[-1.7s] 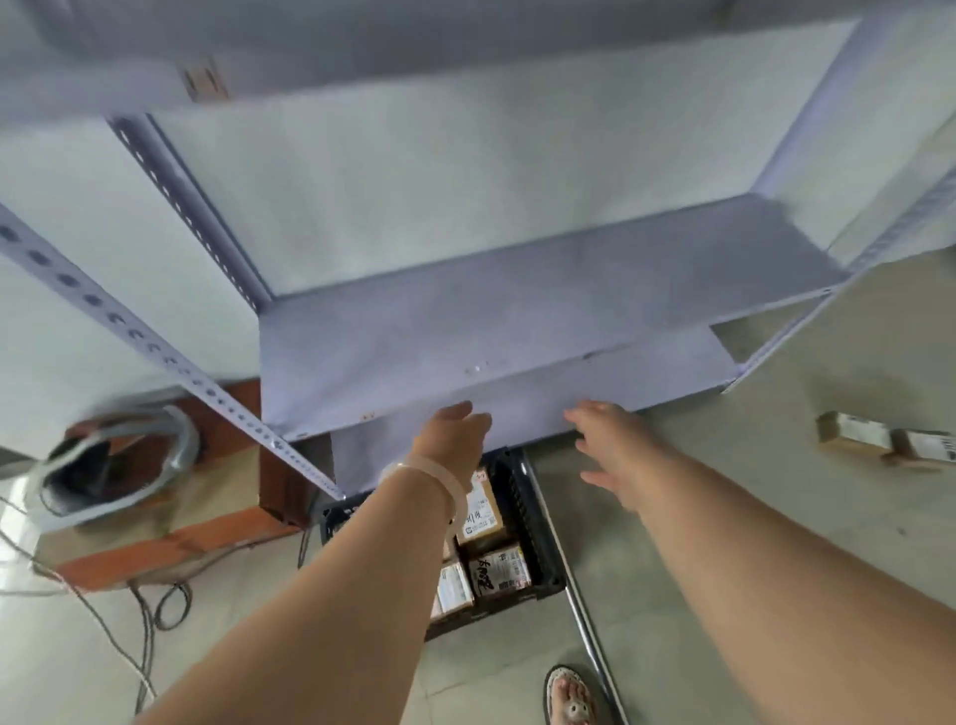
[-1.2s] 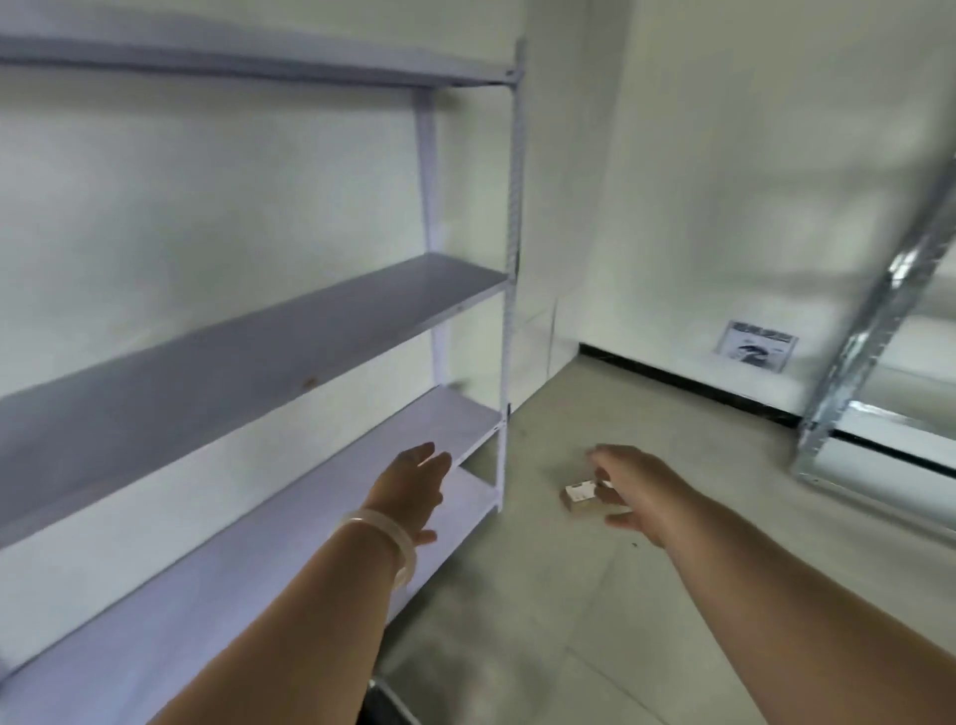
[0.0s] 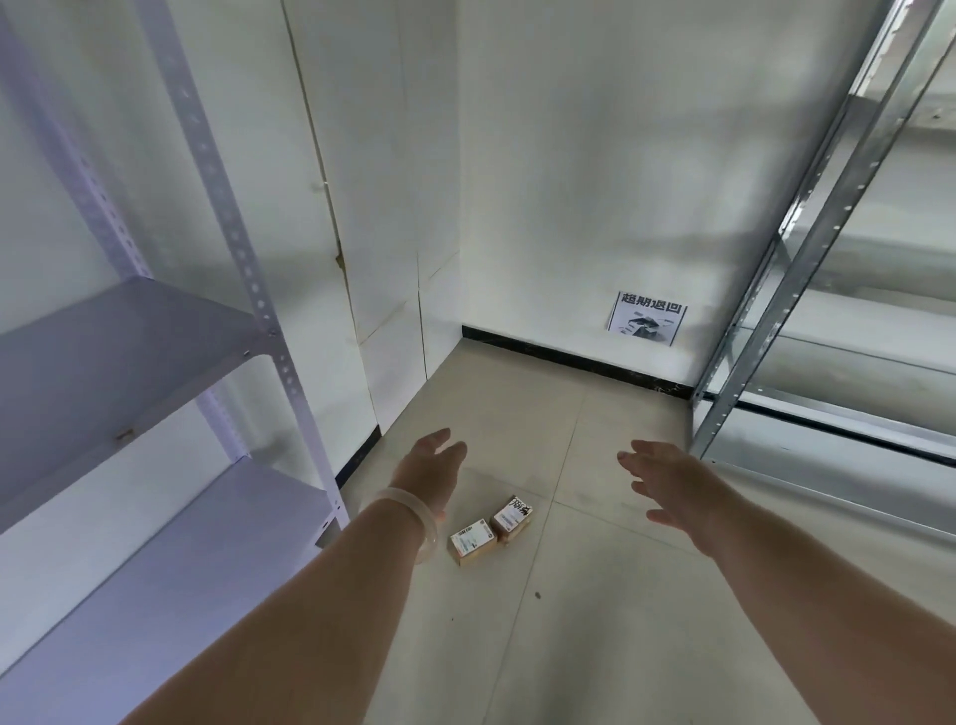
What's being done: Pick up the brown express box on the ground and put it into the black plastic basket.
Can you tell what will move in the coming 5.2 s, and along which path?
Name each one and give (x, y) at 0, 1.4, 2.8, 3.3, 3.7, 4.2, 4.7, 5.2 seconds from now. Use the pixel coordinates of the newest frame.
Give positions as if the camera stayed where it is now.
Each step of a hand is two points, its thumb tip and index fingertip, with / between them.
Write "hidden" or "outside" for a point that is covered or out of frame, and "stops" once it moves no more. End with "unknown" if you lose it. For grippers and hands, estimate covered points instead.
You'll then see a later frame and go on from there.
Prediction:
brown express box with red-marked white label: (472, 541) (472, 541) (467, 523) (453, 381) (433, 249) (341, 219) hidden hidden
left hand: (457, 443)/(452, 426) (452, 537)/(437, 530) (455, 521)/(454, 508) (437, 379)/(444, 360) (411, 241)/(408, 213) (307, 214)/(300, 146) unknown
right hand: (616, 454)/(624, 444) (493, 517)/(491, 508) (478, 514)/(475, 510) (469, 372)/(462, 363) (459, 232)/(448, 221) (376, 190)/(359, 170) outside unknown

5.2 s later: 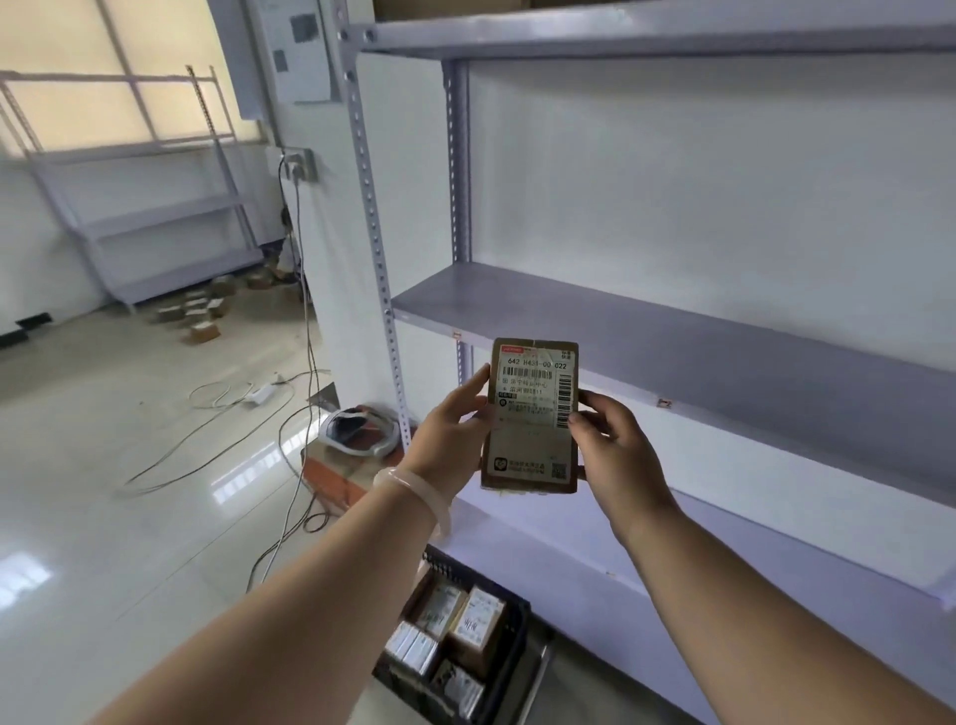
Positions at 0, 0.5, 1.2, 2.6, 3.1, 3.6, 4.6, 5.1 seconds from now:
brown express box with red-marked white label: (532, 414) (485, 426) (446, 417) (465, 667) (464, 659) (458, 664) (459, 659) (457, 671)
left hand: (491, 403)/(494, 360) (454, 425)/(456, 392) (433, 409)/(451, 393) (460, 645)/(477, 642) (448, 672)/(478, 628) (430, 683)/(471, 648) (440, 657)/(447, 651) (438, 663)/(437, 662)
right hand: (577, 408)/(573, 389) (521, 420)/(518, 407) (470, 423)/(483, 420) (453, 677)/(468, 693) (459, 681)/(467, 686) (477, 667)/(487, 667) (484, 668)/(494, 674) (482, 666)/(484, 692)

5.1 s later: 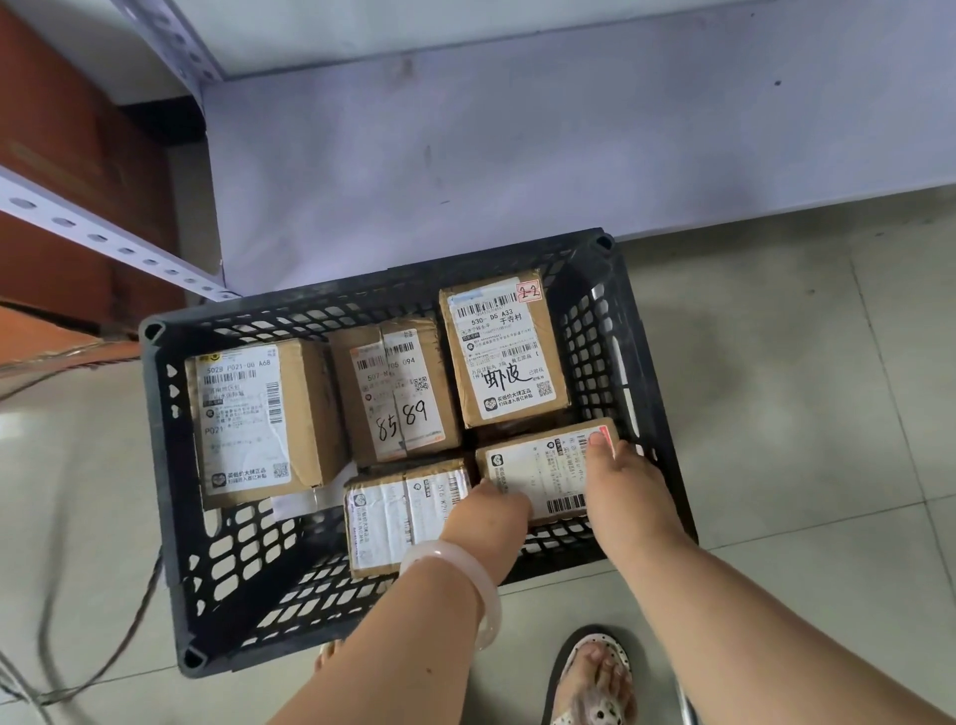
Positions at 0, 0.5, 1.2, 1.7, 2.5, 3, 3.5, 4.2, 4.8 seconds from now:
left hand: (498, 492)/(479, 475) (515, 504)/(488, 473) unknown

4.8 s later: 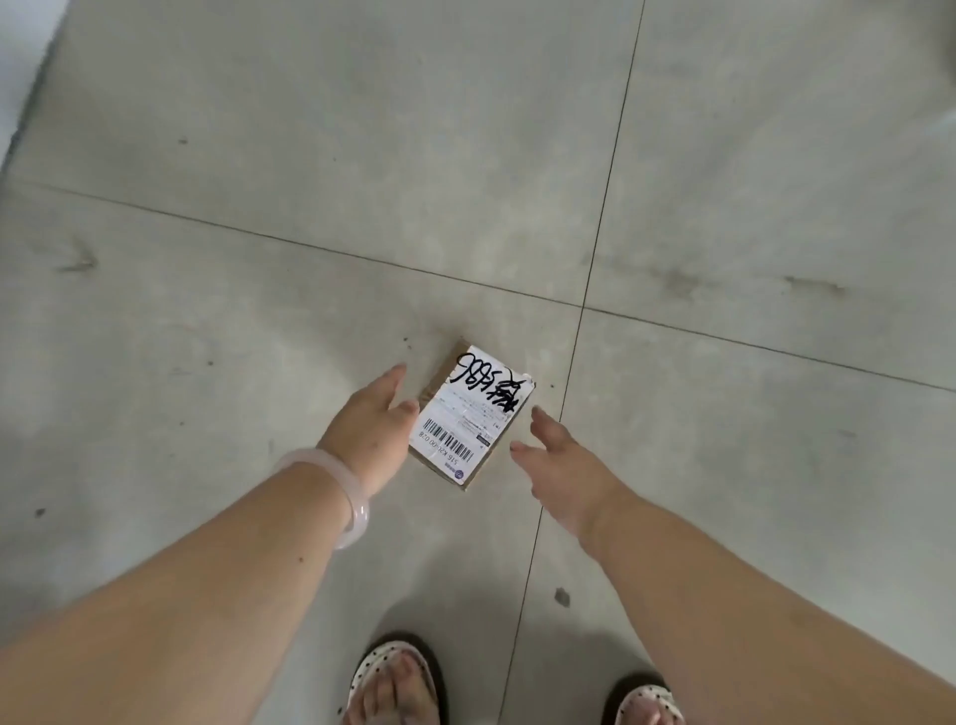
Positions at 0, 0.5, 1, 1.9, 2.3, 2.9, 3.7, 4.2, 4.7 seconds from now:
brown express box with black marker scribble: (469, 414) (460, 394) hidden hidden hidden hidden hidden hidden hidden
left hand: (409, 398)/(406, 360) (394, 392)/(407, 339) unknown
right hand: (508, 441)/(529, 401) (515, 389)/(506, 327) unknown

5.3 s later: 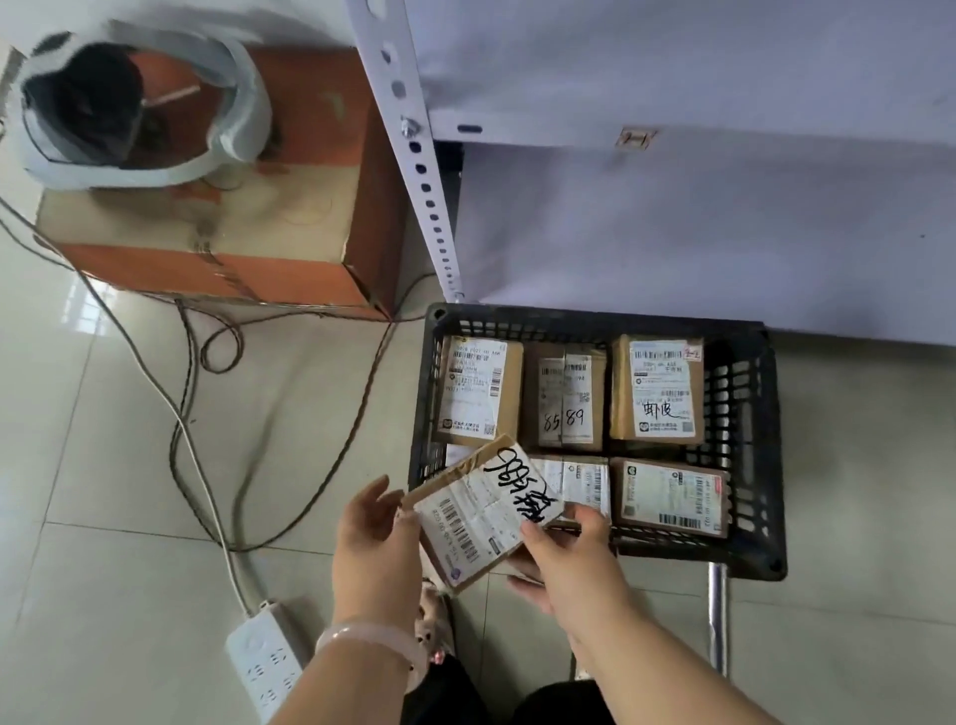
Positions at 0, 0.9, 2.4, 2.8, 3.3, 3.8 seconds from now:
brown express box with black marker scribble: (481, 511) (494, 487) (491, 483) (491, 484) (494, 486) (483, 487)
left hand: (410, 509)/(393, 477) (442, 469)/(438, 427) (476, 488)/(508, 427) (469, 494)/(506, 429) (477, 494)/(511, 434) (472, 510)/(490, 460)
right hand: (519, 533)/(548, 508) (533, 500)/(551, 514) (537, 517)/(535, 495) (552, 515)/(547, 489) (552, 513)/(542, 467) (519, 533)/(519, 509)

